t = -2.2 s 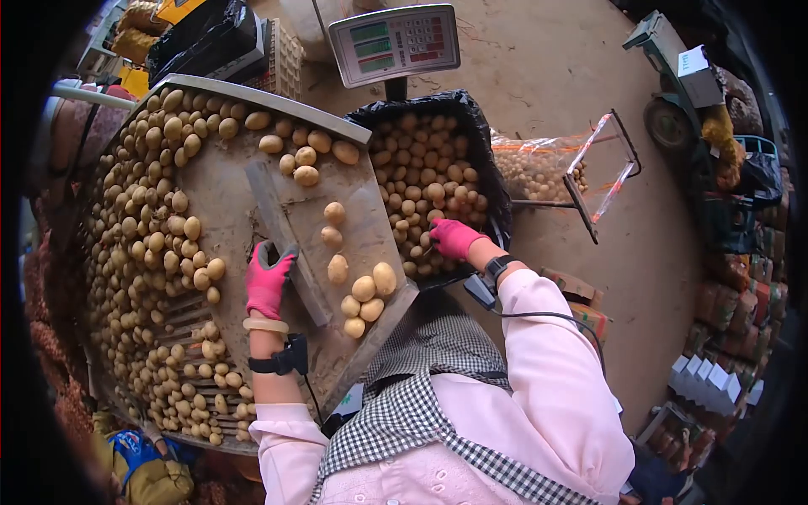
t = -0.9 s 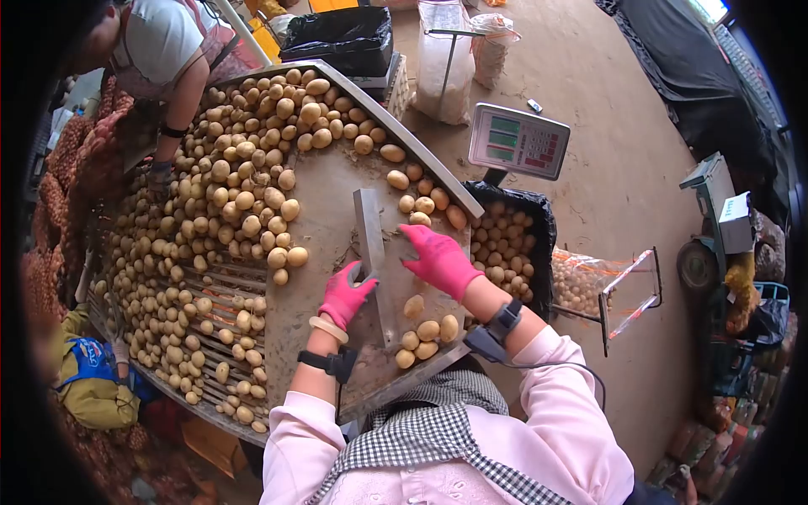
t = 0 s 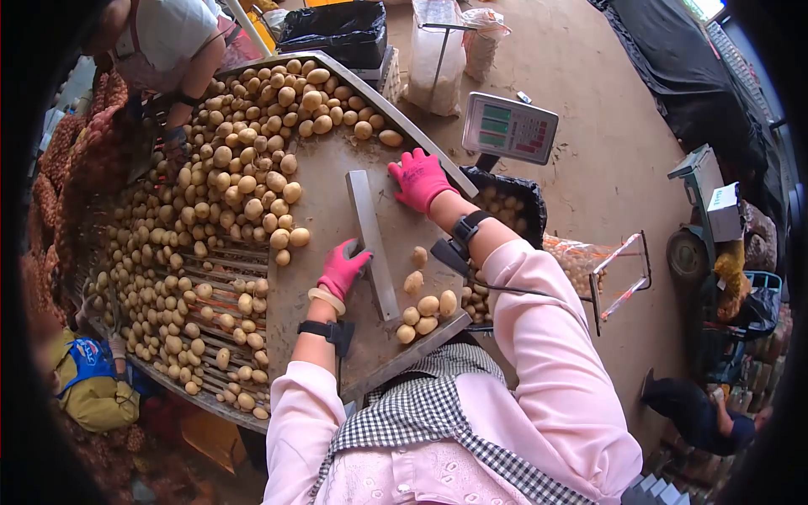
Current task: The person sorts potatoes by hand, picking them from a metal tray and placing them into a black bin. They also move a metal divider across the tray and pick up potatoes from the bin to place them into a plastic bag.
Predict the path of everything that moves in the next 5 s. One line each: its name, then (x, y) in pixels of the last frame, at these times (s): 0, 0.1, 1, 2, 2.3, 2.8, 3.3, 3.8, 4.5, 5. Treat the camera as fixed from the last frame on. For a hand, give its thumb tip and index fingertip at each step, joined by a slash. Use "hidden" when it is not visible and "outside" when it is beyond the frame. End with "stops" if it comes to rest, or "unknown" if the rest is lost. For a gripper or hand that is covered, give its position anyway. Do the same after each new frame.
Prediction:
metal divider bar: (372, 244) (373, 244) (370, 241) (437, 251) (437, 249) stops
handful of potatoes: (423, 187) (439, 207) hidden hidden hidden hidden hidden hidden hidden hidden
small potato: hidden hidden hidden hidden hidden (497, 274) (523, 300) (530, 288) (420, 289) (424, 293)
large potato: hidden hidden hidden hidden hidden hidden (504, 318) (516, 314) (546, 290) (523, 283)
pink and grey work glove: (419, 179) (440, 198) (417, 328) (501, 234) (492, 222) (529, 300) (562, 328) (568, 344) (556, 321) (534, 307)
left hand: (372, 250)/(362, 255) (371, 250)/(363, 256) (364, 246)/(362, 248) (436, 255)/(427, 252) (423, 263)/(411, 261) (501, 275)/(507, 262) (526, 299)/(527, 297) (529, 288)/(532, 291) (410, 287)/(425, 281) (404, 291)/(438, 295)
right hand: (400, 194)/(396, 167) (419, 213)/(418, 188) (398, 339)/(389, 328) (485, 225)/(493, 210) (482, 220)/(483, 213) (504, 284)/(502, 268) (557, 298)/(544, 286) (563, 321)/(557, 310) (565, 282)/(548, 267) (512, 286)/(520, 269)

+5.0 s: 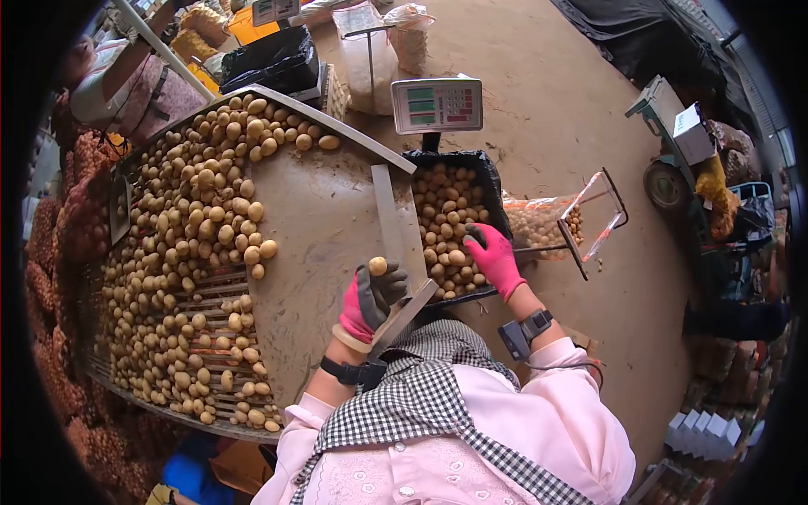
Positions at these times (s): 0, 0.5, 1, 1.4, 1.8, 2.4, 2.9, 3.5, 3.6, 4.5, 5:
small potato: (377, 265) (449, 239) hidden hidden hidden hidden hidden hidden hidden hidden hidden
pink and grey work glove: (494, 258) (469, 261) (482, 266) (486, 280) (439, 308) (360, 319) (391, 337) (376, 323) (383, 319) (587, 320) (582, 318)
left hand: (358, 267)/(393, 266) (389, 274)/(384, 261) (408, 278)/(387, 243) (409, 288)/(399, 258) (400, 273)/(396, 264) (323, 305)/(329, 300) (350, 335)/(347, 339) (327, 329)/(325, 325) (342, 321)/(341, 315) (608, 287)/(607, 281) (595, 297)/(595, 287)
right hand: (466, 243)/(470, 226) (439, 246)/(444, 229) (456, 263)/(463, 247) (463, 284)/(467, 269) (414, 275)/(395, 274) (464, 378)/(440, 367) unknown

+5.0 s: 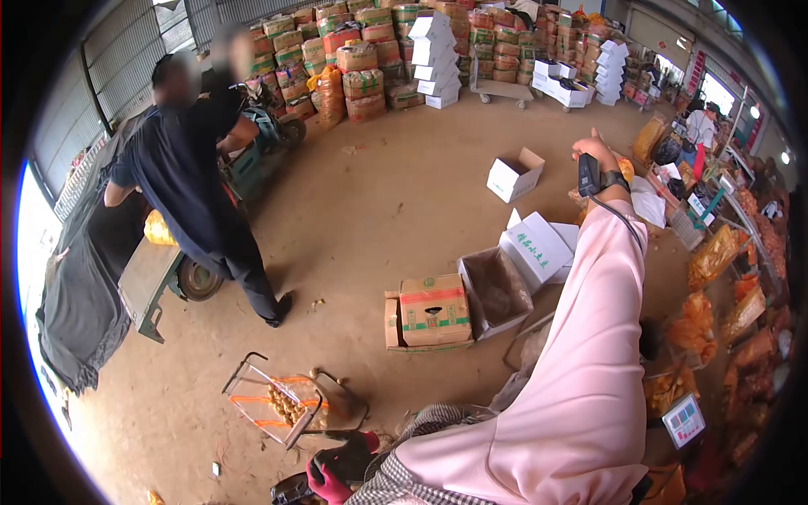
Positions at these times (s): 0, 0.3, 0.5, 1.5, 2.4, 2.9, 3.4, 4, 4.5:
pink and grey work glove: (346, 454) (346, 459) (346, 458) (338, 456) (336, 461) (309, 447) outside outside outside
left hand: (320, 460)/(313, 454) (322, 464)/(320, 459) (320, 465)/(320, 460) (316, 465)/(316, 460) (306, 472)/(307, 465) (283, 482)/(281, 474) outside outside outside
right hand: (574, 147)/(596, 128) (575, 133)/(589, 121) (580, 131)/(592, 120) (518, 167)/(516, 160) (485, 160)/(482, 155) (305, 424)/(305, 444) outside outside outside

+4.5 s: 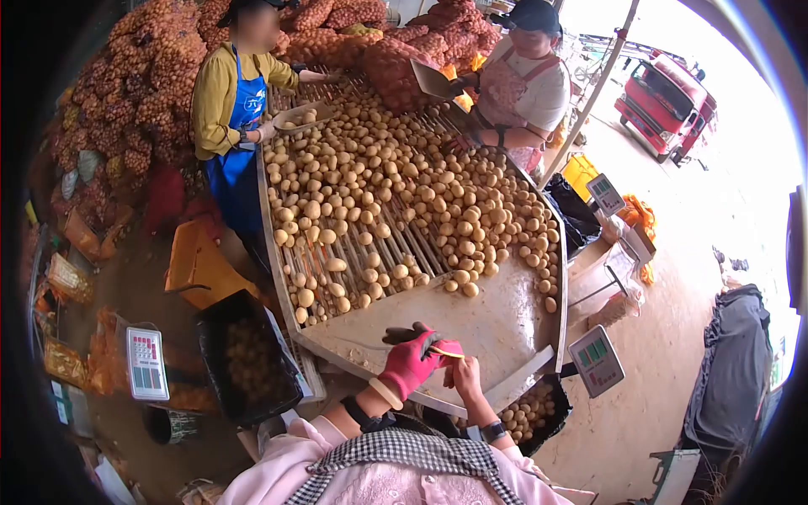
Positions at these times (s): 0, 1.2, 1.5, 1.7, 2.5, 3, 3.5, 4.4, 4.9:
pink and grey work glove: (425, 341) (467, 280) (507, 215) (495, 221) (454, 211) (457, 185) (468, 192) (387, 282) (296, 384)
pair of large potatoes: hidden hidden hidden hidden (397, 262) (361, 266) (338, 283) (278, 381) (270, 418)
left hand: (435, 349)/(437, 336) (485, 318)/(490, 301) (458, 287)/(459, 275) (440, 262)/(443, 259) (382, 250)/(399, 249) (340, 256)/(361, 250) (323, 276)/(340, 266) (269, 380)/(265, 363) (285, 425)/(255, 412)
right hand: (451, 351)/(455, 366) (455, 263)/(447, 250) (496, 215)/(495, 198) (480, 221)/(478, 207) (432, 207)/(435, 192) (436, 183)/(449, 169) (432, 206)/(432, 194) (362, 280)/(353, 274) (276, 394)/(260, 376)

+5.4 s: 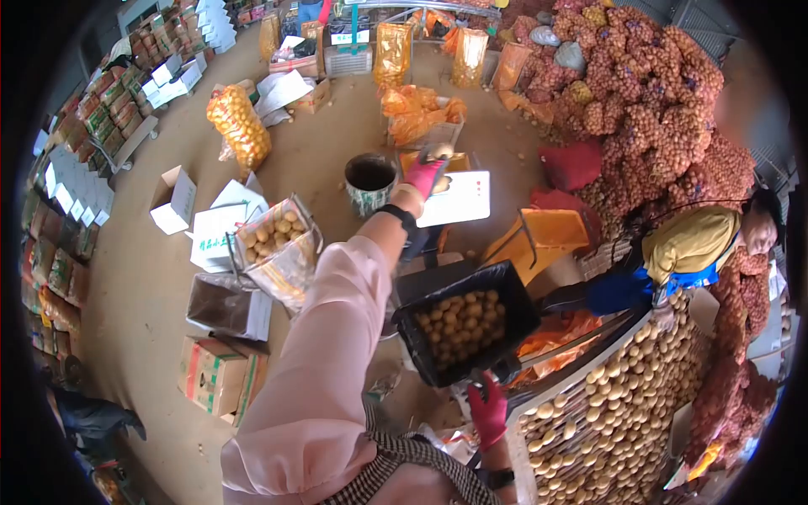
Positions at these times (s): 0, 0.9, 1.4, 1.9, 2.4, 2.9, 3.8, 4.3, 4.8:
pink and grey work glove: (487, 408) (520, 445) (598, 497) (571, 500) (585, 467) (616, 401) (557, 423) (531, 401) (522, 404)
handful of round potatoes: hidden (526, 413) (555, 459) (547, 482) (576, 445) (570, 417) (516, 342) hidden hidden
large oval potato: hidden hidden hidden hidden hidden hidden (562, 396) (458, 286) (445, 158)
left hand: (447, 167)/(442, 152) (540, 391)/(548, 411) (573, 442)/(570, 454) (543, 484)/(557, 482) (590, 431)/(591, 444) (579, 397)/(588, 410) (521, 327)/(518, 325) (443, 267)/(464, 271) (451, 155)/(441, 152)
right hand: (469, 389)/(480, 372) (520, 428)/(533, 421) (606, 483)/(616, 486) (574, 484)/(583, 476) (593, 448)/(594, 440) (611, 397)/(624, 381) (566, 393)/(568, 384) (524, 382)/(536, 371) (514, 388)/(525, 378)

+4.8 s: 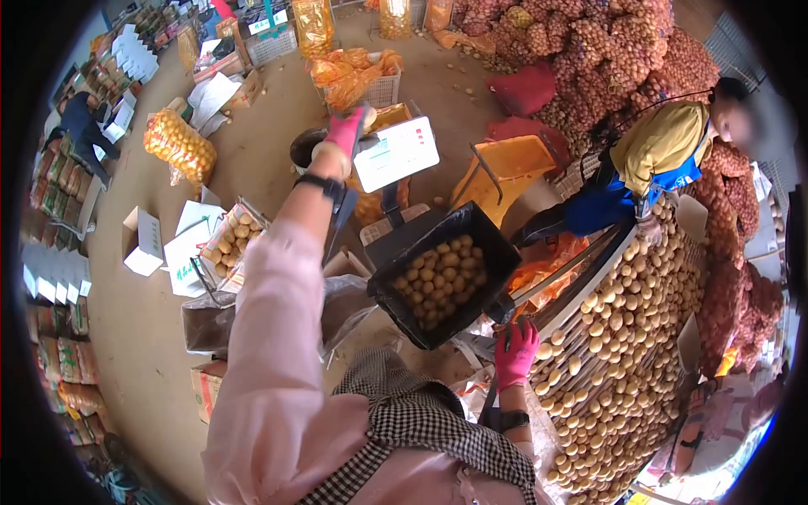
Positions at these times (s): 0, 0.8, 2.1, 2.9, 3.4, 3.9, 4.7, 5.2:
pink and grey work glove: (515, 352) (547, 487) (643, 409) (584, 441) outside outside stops
heap of potatoes: hidden hidden (611, 391) (558, 435) (522, 465) (520, 476) (527, 462) (512, 495)
left hand: (371, 114)/(363, 112) (563, 409)/(572, 407) (640, 388)/(637, 382) (574, 424)/(577, 420) (509, 456)/(524, 456) (492, 489)/(506, 487) (581, 464)/(597, 445) (526, 500)/(546, 500)
right hand: (503, 337)/(512, 325) (550, 470)/(556, 465) (639, 396)/(646, 387) (579, 429)/(589, 420) outside outside stops

